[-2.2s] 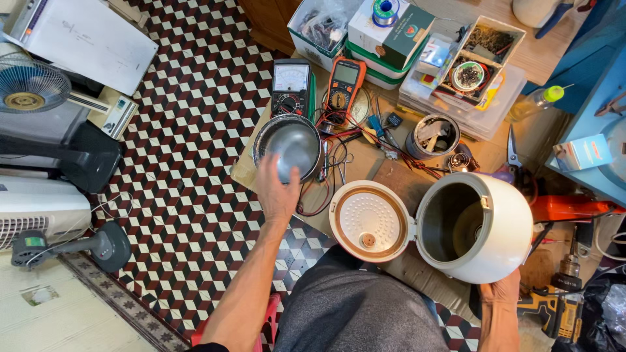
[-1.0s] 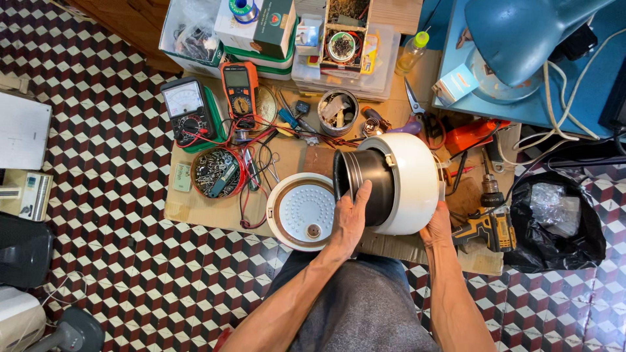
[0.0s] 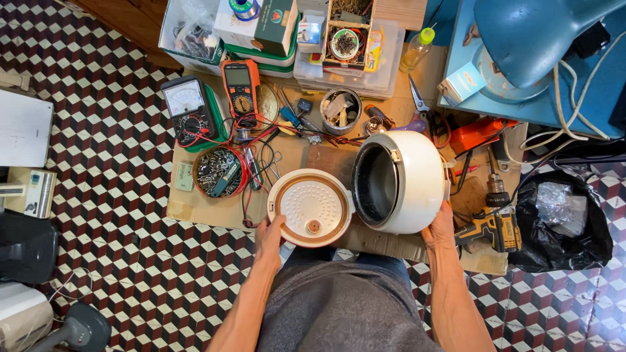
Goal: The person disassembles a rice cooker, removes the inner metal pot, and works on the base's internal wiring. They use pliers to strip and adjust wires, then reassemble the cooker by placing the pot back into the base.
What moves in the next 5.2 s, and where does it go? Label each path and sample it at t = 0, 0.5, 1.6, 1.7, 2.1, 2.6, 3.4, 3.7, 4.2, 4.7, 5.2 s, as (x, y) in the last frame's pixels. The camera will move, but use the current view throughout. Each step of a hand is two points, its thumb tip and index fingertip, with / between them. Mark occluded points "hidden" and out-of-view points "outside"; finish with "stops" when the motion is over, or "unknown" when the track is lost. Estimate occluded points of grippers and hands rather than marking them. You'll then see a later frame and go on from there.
white and red rice cooker: (399, 182) (398, 179) (362, 185) (360, 183) (350, 182) (358, 191) (345, 183) (349, 184) (345, 183) (351, 181) (357, 178)
left hand: (283, 214)/(284, 210) (284, 211)/(270, 202) (386, 179)/(327, 154) (382, 181)/(318, 154) (359, 175)/(310, 154) (347, 205)/(300, 160) (299, 161)/(311, 163) (306, 168)/(318, 175) (341, 174)/(331, 142) (347, 180)/(343, 162) (359, 174)/(355, 168)
right hand: (427, 195)/(423, 186) (424, 194)/(425, 183) (408, 193)/(405, 191) (405, 188)/(402, 186) (396, 181)/(392, 180) (400, 204)/(401, 199) (348, 189)/(350, 181) (348, 183)/(352, 175) (349, 177)/(353, 170) (392, 185)/(401, 173) (386, 187)/(394, 170)

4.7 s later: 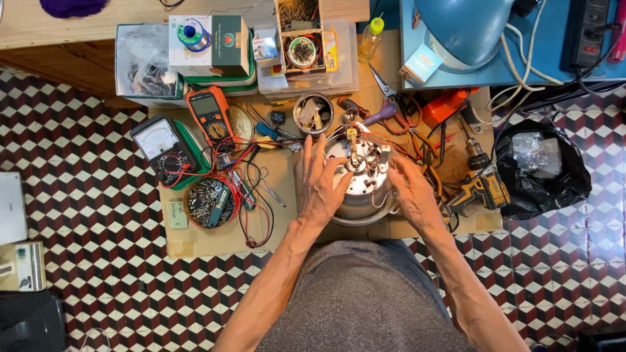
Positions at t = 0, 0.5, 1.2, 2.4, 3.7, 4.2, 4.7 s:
left hand: (350, 176)/(343, 161) (360, 168)/(354, 163) (358, 171)/(355, 165) (356, 166)/(350, 158) (360, 159)/(356, 140) (358, 161)/(357, 142) (361, 162)/(357, 156)
right hand: (393, 172)/(397, 158) (387, 174)/(389, 155) (451, 192)/(448, 193) (371, 155)/(364, 158) (370, 159)/(365, 158) (368, 157)/(365, 158) (371, 154)/(368, 164)

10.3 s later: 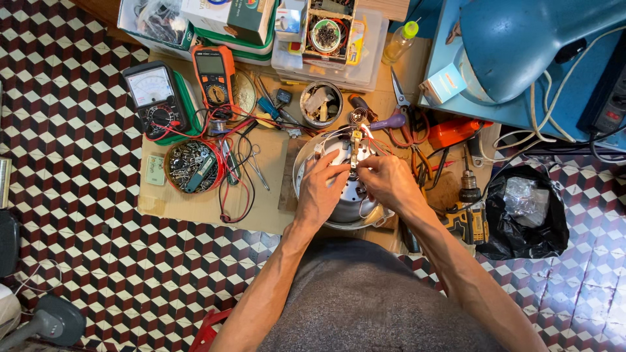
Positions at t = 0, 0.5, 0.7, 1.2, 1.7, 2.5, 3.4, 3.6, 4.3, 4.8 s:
orange-handled long-nose pliers: hidden hidden hidden hidden (424, 178) (424, 178) (424, 178) (422, 182) (418, 193) (444, 199)
right hand: (362, 170)/(355, 173) (367, 168)/(356, 168) (367, 168)/(356, 167) (367, 166)/(355, 167) (368, 167)/(356, 169) (365, 164)/(352, 169) (373, 159)/(365, 160) (430, 160)/(418, 161) (404, 203)/(424, 197) (443, 218)/(437, 216)

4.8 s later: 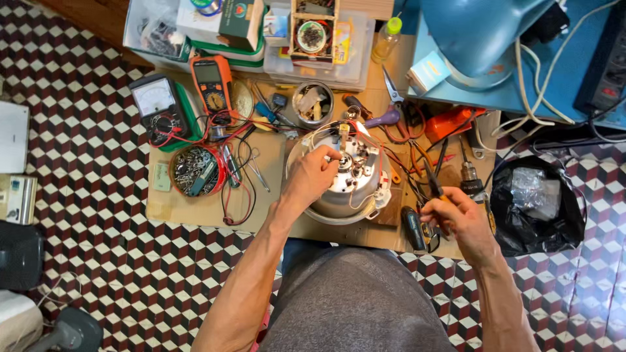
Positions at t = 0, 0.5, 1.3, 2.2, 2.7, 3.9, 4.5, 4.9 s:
orange-handled long-nose pliers: (435, 188) (385, 148) (378, 145) (374, 145) (374, 147) (384, 150) (374, 175) (373, 173)
right hand: (434, 205)/(429, 204) (400, 154)/(391, 140) (404, 138)/(372, 130) (400, 134)/(365, 130) (400, 139)/(364, 132) (404, 161)/(391, 141) (371, 174)/(367, 194) (372, 173)/(371, 194)

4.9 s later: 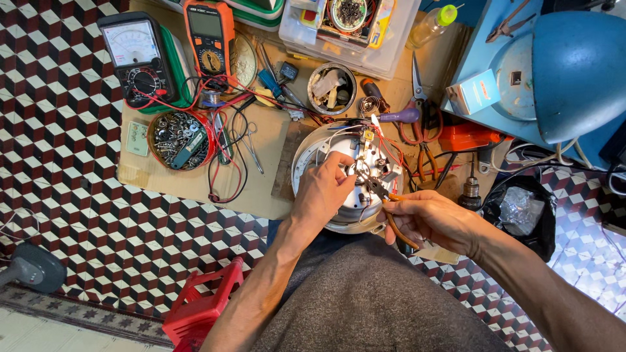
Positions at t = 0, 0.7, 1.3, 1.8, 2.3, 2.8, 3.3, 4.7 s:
white and red rice cooker: (347, 178) (347, 178) (347, 178) (347, 178) (347, 178) (347, 178) (335, 188) (324, 205)
orange-handled long-nose pliers: (391, 203) (393, 198) (392, 199) (392, 197) (444, 216) (416, 216) (412, 222) (412, 222)
left hand: (354, 177)/(348, 164) (353, 178)/(348, 165) (351, 178)/(347, 163) (351, 178)/(347, 163) (350, 176)/(346, 165) (330, 123)/(325, 118) (355, 116)/(357, 125) (295, 164)/(304, 148)
right hand: (388, 200)/(382, 221) (390, 196)/(392, 217) (389, 196)/(401, 220) (387, 195)/(404, 222) (439, 221)/(434, 238) (423, 226)/(428, 220) (337, 245)/(351, 230) (354, 239)/(355, 228)

